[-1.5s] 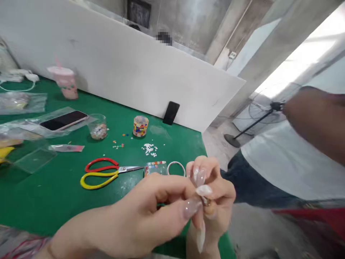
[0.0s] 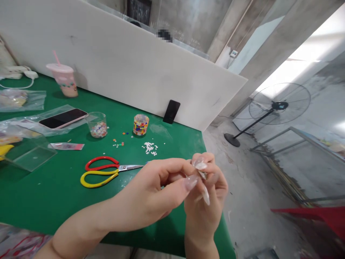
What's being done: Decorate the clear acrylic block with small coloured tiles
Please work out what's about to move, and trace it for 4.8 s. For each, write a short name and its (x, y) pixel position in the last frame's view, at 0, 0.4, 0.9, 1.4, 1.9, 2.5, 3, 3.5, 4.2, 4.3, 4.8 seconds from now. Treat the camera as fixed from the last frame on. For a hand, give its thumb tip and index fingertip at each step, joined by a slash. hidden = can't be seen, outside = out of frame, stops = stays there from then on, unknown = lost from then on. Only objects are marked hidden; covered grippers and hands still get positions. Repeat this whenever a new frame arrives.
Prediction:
small yellowish tile: (203, 175) (201, 174) (199, 176) (197, 179) (204, 176) (199, 160) hidden hidden hidden hidden hidden
left hand: (196, 178)/(194, 195) (194, 178)/(192, 194) (197, 178)/(192, 190) (192, 184)/(184, 189) (192, 182)/(183, 188) (145, 144)/(141, 150) (150, 148)/(149, 145) (151, 144)/(150, 142) (152, 134)/(154, 138) (153, 133)/(155, 137) (155, 134)/(157, 139)
right hand: (210, 173)/(199, 173) (203, 172)/(197, 171) (202, 174)/(198, 172) (195, 177)/(192, 173) (213, 172)/(197, 174) (202, 156)/(195, 158) (174, 155)/(171, 157) (172, 156)/(169, 159) (161, 163)/(157, 162) (159, 164)/(155, 163) (159, 165)/(156, 162)

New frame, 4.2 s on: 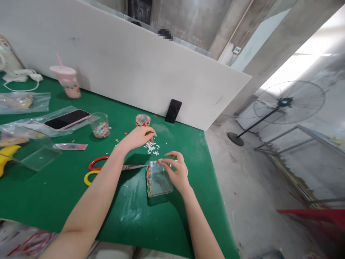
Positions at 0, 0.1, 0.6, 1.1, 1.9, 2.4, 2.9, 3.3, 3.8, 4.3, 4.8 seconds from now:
left hand: (154, 134)/(155, 137) (154, 132)/(156, 137) (156, 134)/(158, 138) (157, 135)/(159, 139) (157, 135)/(159, 140) (158, 137)/(160, 141) (159, 138)/(160, 142) (159, 139)/(160, 143) (159, 139)/(160, 144) (159, 138)/(160, 143) (159, 143)/(157, 148)
right hand: (162, 163)/(159, 162) (160, 164)/(157, 162) (160, 165)/(157, 161) (160, 166)/(162, 162) (167, 164)/(165, 162) (164, 167)/(165, 164) (164, 164)/(164, 167) (162, 161)/(163, 166) (161, 161)/(164, 166) (167, 159)/(169, 156) (158, 165)/(158, 158)

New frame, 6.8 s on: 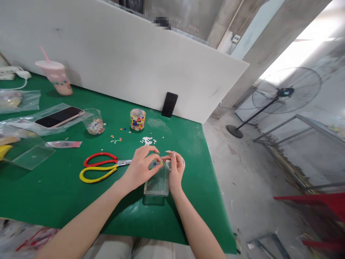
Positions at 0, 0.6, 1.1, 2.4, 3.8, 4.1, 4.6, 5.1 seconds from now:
clear acrylic block with coloured tiles: (157, 178) (158, 178) (158, 177) (157, 178) (156, 185) (156, 185) (156, 186) (154, 188)
left hand: (159, 162)/(159, 163) (159, 164)/(161, 163) (160, 164)/(162, 162) (161, 167)/(161, 147) (162, 171)/(162, 165) (164, 172)/(163, 165) (165, 167)/(163, 162) (163, 173)/(164, 162)
right hand: (174, 154)/(168, 154) (174, 153)/(168, 154) (174, 152)/(168, 153) (173, 153)/(167, 156) (172, 160)/(166, 164) (173, 160)/(165, 165) (174, 160)/(163, 166) (170, 164)/(160, 169)

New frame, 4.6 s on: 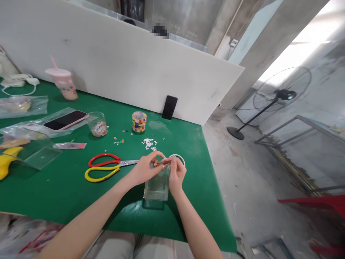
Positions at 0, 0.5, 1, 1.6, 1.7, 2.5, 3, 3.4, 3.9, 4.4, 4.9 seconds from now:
left hand: (166, 165)/(164, 161) (164, 171)/(165, 161) (163, 173)/(165, 161) (155, 186)/(158, 173) (154, 186)/(157, 175) (162, 178)/(153, 180) (161, 175)/(156, 176) (164, 177)/(154, 180) (165, 168)/(156, 171) (155, 160)/(157, 171) (161, 169)/(158, 175)
right hand: (174, 159)/(164, 164) (171, 163)/(161, 168) (160, 168)/(158, 164) (158, 175)/(157, 171) (158, 175)/(157, 170) (161, 173)/(161, 164) (162, 173)/(162, 165) (162, 171)/(162, 164) (165, 163)/(163, 158) (179, 170)/(165, 174) (181, 173)/(165, 172)

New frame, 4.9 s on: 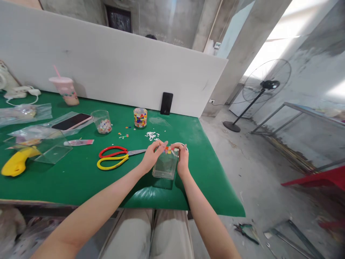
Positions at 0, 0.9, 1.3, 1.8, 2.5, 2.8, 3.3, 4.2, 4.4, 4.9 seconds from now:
clear acrylic block with coloured tiles: (165, 164) (164, 168) (163, 169) (164, 168) (164, 168) (160, 158) stops
thin white tape roll: (179, 150) (179, 150) (179, 150) (179, 150) (179, 150) (179, 150) (178, 150) (176, 136) (172, 135) (159, 141)
left hand: (167, 144)/(165, 152) (173, 160)/(163, 156) (173, 161)/(167, 159) (173, 160)/(167, 159) (174, 154)/(169, 159) (162, 142)/(159, 148) unknown
right hand: (186, 146)/(171, 151) (174, 148)/(170, 152) (180, 146)/(175, 159) (178, 145)/(175, 159) (181, 145)/(174, 159) (176, 143)/(173, 141) (173, 150)/(177, 148) (171, 137)/(170, 138) (173, 138)/(167, 144) (160, 149)/(154, 150)

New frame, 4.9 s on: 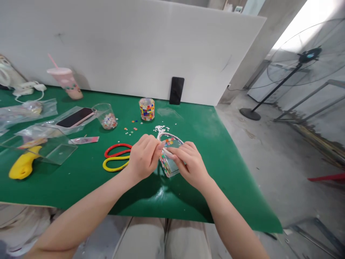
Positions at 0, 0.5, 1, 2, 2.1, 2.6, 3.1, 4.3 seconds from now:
thin white tape roll: (170, 142) (169, 147) (171, 146) (177, 146) (177, 146) (176, 148) (179, 149) (179, 145)
left hand: (159, 143)/(158, 153) (158, 139)/(157, 150) (160, 141)/(158, 152) (171, 151)/(166, 153) (170, 151)/(166, 151) (169, 152)/(165, 152) (167, 149)/(164, 151) (172, 154)/(169, 157)
right hand: (172, 155)/(164, 153) (171, 155)/(160, 148) (171, 153)/(162, 146) (178, 149)/(168, 146) (177, 150)/(168, 148) (177, 152)/(169, 153) (180, 150)/(174, 153) (178, 151)/(170, 151)

